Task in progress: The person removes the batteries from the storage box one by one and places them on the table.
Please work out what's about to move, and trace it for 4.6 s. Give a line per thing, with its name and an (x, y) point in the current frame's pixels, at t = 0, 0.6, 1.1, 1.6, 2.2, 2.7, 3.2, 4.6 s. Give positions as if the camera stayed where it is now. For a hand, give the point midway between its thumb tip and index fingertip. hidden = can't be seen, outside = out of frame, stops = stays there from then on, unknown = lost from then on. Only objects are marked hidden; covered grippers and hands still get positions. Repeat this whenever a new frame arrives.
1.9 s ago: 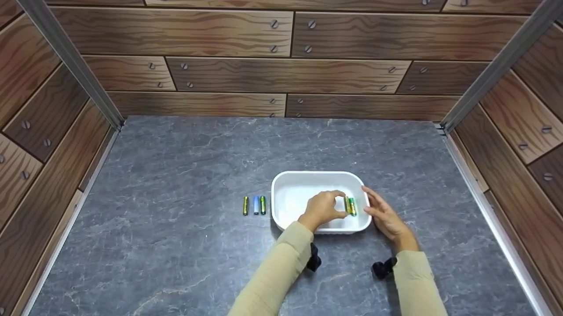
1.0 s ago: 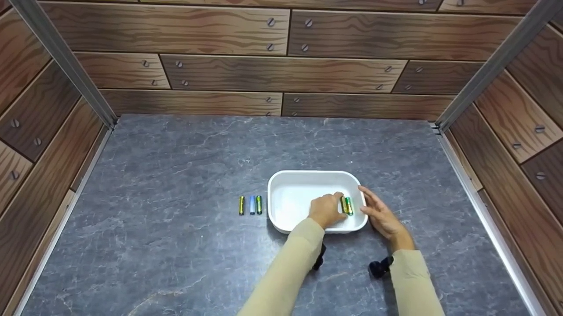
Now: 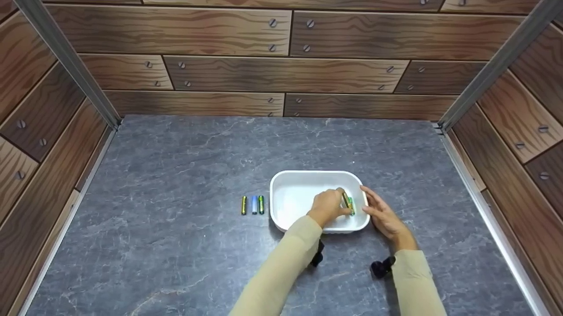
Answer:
gold battery: (346, 200) (347, 198) (345, 200) (337, 202) (319, 200) (306, 200) (292, 194) (260, 198)
left hand: (353, 209) (354, 205) (353, 205) (344, 207) (328, 205) (316, 204) (304, 199) (271, 202)

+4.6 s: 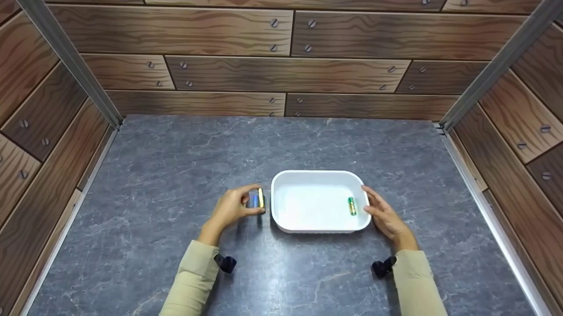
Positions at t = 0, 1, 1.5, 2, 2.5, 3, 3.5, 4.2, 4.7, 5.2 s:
gold battery: (261, 197) (251, 203) stops
left hand: (272, 201) (262, 208) (262, 208) (262, 208) (265, 203) (277, 201) (297, 204) (324, 207) (337, 209) (349, 211)

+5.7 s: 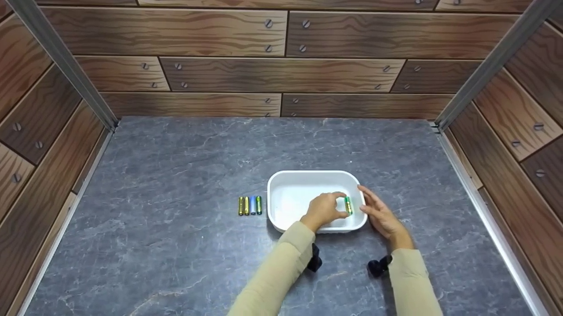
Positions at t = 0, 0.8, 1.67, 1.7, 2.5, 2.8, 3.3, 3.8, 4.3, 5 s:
green and gold battery: (348, 205) (349, 206) (348, 208) (348, 208) (345, 202) (343, 200) (334, 199) (326, 197) (313, 197) (294, 196)
left hand: (353, 208) (354, 211) (354, 214) (354, 214) (352, 207) (350, 205) (341, 204) (334, 203) (320, 202) (303, 202)

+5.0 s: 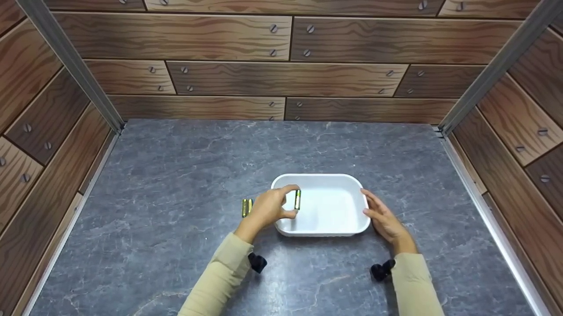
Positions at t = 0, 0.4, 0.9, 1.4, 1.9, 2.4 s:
green and gold battery: (297, 199) (287, 199) (274, 198) (263, 198) (252, 202) (246, 205)
left hand: (306, 204) (295, 203) (283, 203) (273, 203) (262, 206) (256, 209)

